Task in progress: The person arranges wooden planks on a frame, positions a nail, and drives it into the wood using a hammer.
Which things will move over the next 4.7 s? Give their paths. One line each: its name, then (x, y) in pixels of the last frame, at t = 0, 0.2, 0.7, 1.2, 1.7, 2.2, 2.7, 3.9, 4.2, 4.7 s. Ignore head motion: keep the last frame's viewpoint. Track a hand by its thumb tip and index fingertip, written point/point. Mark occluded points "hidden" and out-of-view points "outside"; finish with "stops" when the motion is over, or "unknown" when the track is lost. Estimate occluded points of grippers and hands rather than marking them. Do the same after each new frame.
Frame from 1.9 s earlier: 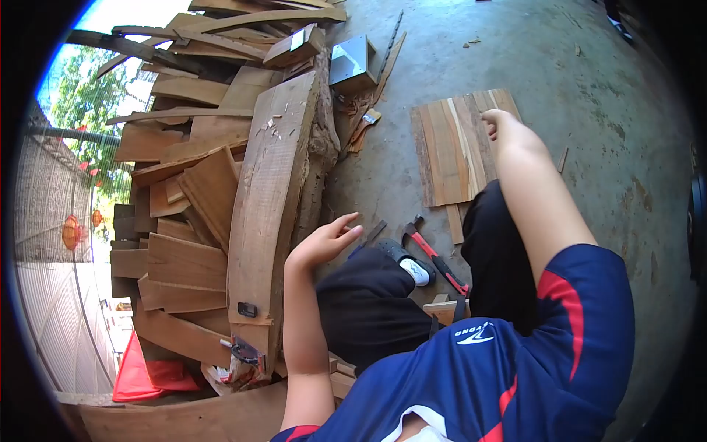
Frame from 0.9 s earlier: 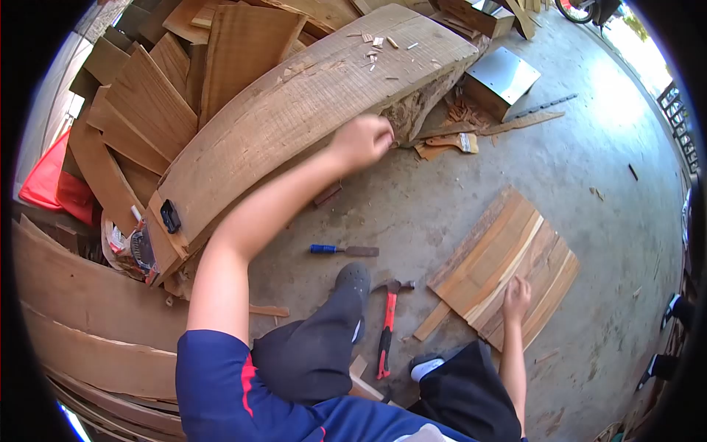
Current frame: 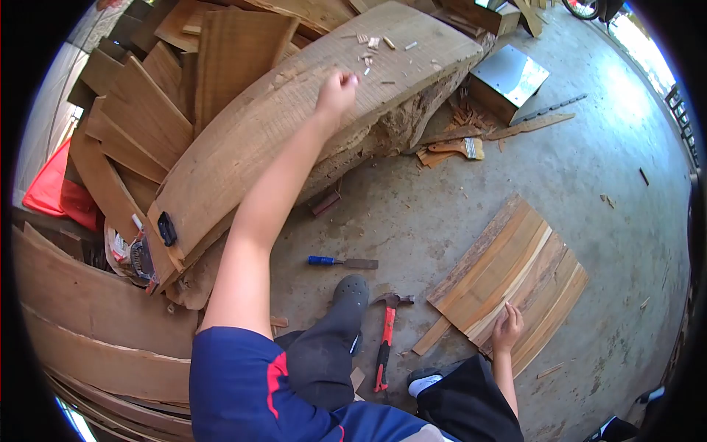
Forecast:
left hand: (356, 79)/(358, 82) (324, 174)/(325, 177) unknown

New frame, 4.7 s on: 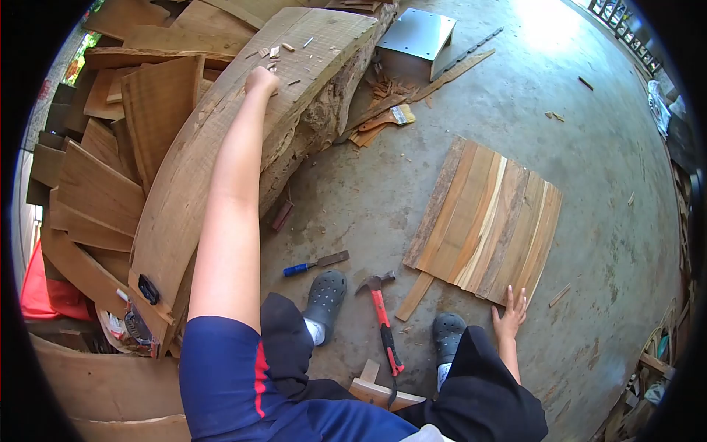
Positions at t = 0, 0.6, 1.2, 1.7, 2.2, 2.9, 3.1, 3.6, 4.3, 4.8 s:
small metal nail: hidden hidden hidden (376, 274) (372, 278) (377, 275) (376, 276) (372, 276) (392, 268) (378, 266)
left hand: (272, 79)/(265, 78) (381, 231)/(384, 225) (382, 279)/(383, 276) (371, 284)/(372, 282) (368, 289)/(371, 287) (376, 283)/(376, 285) (377, 286)/(377, 287) (371, 285)/(372, 288) (279, 192)/(281, 192) (374, 277)/(375, 276)
right hand: (495, 310)/(514, 287) (403, 257)/(404, 239) (393, 278)/(389, 274) (380, 278)/(378, 277) (375, 282)/(374, 281) (382, 277)/(380, 277) (380, 279)/(378, 280) (379, 275)/(374, 279) (399, 263)/(395, 264) (388, 264)/(383, 263)

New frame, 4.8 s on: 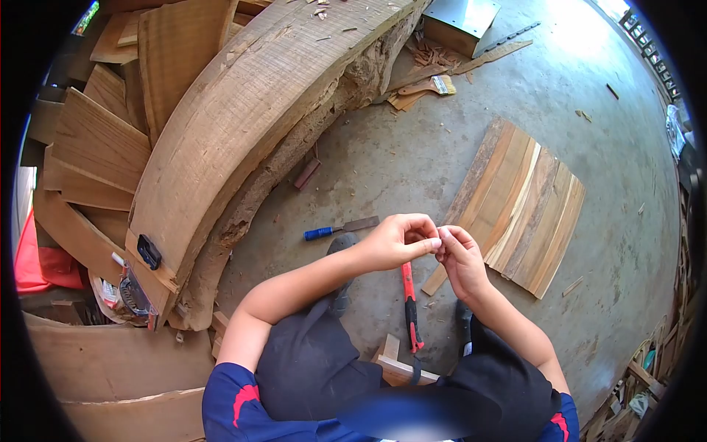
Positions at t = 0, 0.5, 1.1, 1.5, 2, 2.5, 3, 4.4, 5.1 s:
red and black claw hammer: (409, 294) (409, 294) (409, 294) (409, 294) (409, 294) (409, 294) (409, 294) (405, 289) (403, 273)
narrow wooden strip: (434, 281) (434, 281) (434, 281) (434, 281) (434, 281) (434, 281) (442, 243) (438, 251) (438, 251)
small metal nail: (439, 232) (444, 235) (449, 238) (458, 257) hidden hidden hidden hidden hidden
left hand: (438, 243)/(436, 243) (328, 56)/(321, 61) (449, 243)/(446, 244) (457, 260)/(455, 260) (404, 278)/(386, 276) (436, 294)/(446, 283) (436, 277)/(439, 266) (411, 269)/(402, 271) (420, 248)/(414, 244)
right hand: (447, 231)/(440, 230) (456, 233)/(441, 231) (455, 253)/(455, 241) (464, 264)/(465, 258) (527, 270)/(528, 270) (540, 280)/(541, 277) (529, 278)/(529, 275) (466, 216)/(467, 214) (463, 215)/(465, 212)

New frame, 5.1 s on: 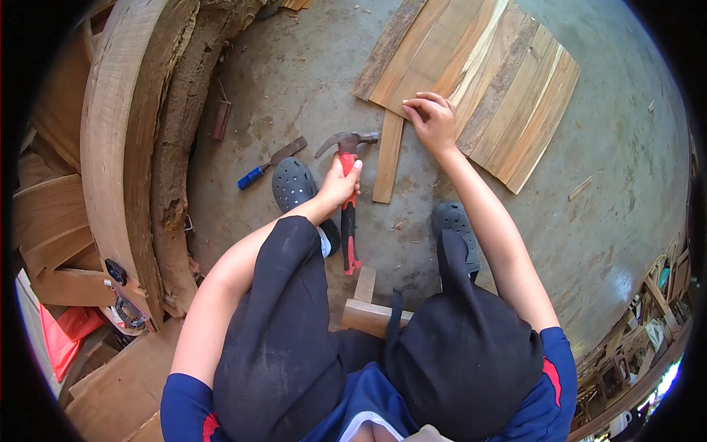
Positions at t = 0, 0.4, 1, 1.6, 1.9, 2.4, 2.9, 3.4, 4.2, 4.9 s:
red and black claw hammer: (349, 197) (354, 197) (353, 194) (360, 164) (359, 164) (359, 166) (343, 157) (362, 159) (372, 165) (373, 165)
left hand: (362, 163)/(355, 158) (367, 154)/(357, 155) (366, 158)/(364, 154) (382, 141)/(373, 133) (382, 143)/(373, 134) (382, 146)/(373, 136) (372, 143)/(366, 130) (384, 142)/(375, 133) (393, 145)/(382, 139) (393, 145)/(382, 139)

